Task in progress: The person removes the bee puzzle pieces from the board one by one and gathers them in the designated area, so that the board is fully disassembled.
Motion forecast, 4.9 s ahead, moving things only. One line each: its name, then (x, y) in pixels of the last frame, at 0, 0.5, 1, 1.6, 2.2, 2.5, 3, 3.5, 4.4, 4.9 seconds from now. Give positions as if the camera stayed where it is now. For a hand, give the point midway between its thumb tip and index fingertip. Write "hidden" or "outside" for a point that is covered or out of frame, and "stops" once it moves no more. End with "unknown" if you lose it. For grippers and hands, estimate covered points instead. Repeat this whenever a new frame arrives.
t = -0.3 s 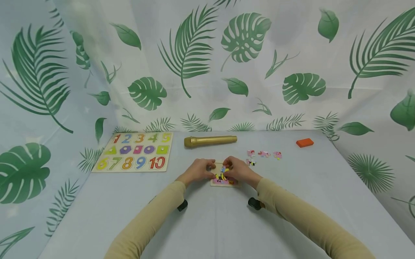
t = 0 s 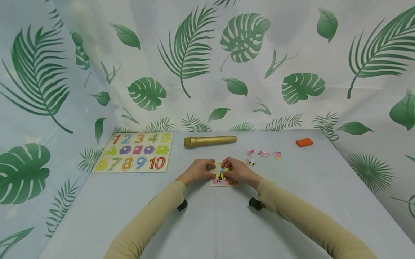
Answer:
left hand: (223, 171) (223, 172) (223, 172) (223, 172) (223, 171) (222, 172) (224, 171) (226, 175) (228, 177) (230, 177)

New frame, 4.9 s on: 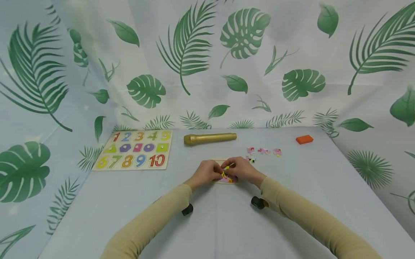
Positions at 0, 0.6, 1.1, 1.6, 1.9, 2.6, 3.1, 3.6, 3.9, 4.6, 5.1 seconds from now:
striped bee body puzzle piece with blue wing: (226, 169) (226, 168) (227, 168) (227, 168) (227, 168) (229, 168) (229, 166) (232, 163) (236, 160) (254, 155) (266, 158)
left hand: (230, 175) (230, 175) (229, 175) (230, 175) (230, 175) (229, 176) (230, 175) (230, 176) (230, 174) (220, 168) (220, 168)
right hand: (231, 170) (232, 168) (232, 167) (232, 167) (232, 167) (234, 166) (235, 164) (237, 161) (241, 159) (260, 153) (271, 156)

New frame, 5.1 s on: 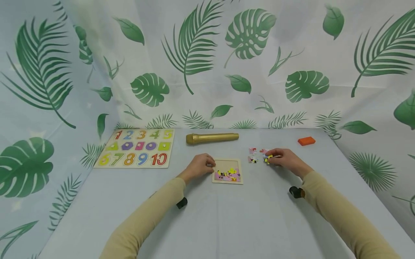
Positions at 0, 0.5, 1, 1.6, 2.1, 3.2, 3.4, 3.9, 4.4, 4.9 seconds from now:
right hand: (273, 157) (272, 158) (271, 160) (271, 160) (271, 160) (243, 159) (238, 165) (237, 170) stops

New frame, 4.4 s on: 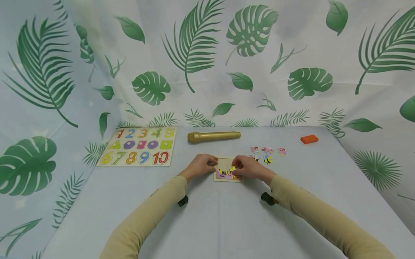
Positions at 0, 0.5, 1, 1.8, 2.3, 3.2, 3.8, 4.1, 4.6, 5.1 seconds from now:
yellow and pink puzzle piece: (234, 168) (233, 168) (234, 166) (234, 165) (234, 165) (246, 157) (278, 156) (280, 159) stops
right hand: (239, 168) (239, 167) (240, 164) (240, 164) (240, 164) (252, 156) (283, 154) (286, 157) stops

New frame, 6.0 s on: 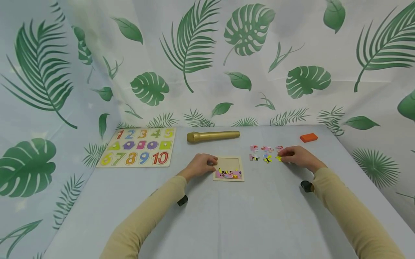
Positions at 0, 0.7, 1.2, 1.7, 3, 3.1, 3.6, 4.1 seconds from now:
right hand: (286, 158) (251, 156) (226, 169) (225, 172) stops

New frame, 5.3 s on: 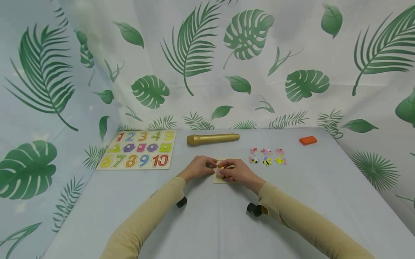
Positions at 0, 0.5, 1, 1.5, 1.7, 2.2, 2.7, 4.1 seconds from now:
pink corner puzzle piece: (220, 171) (231, 165) (254, 167) (253, 169) (253, 169) (253, 169) (253, 170) hidden
right hand: (226, 169) (236, 163) (259, 164) (258, 167) (257, 168) (257, 169) (257, 168) (245, 167)

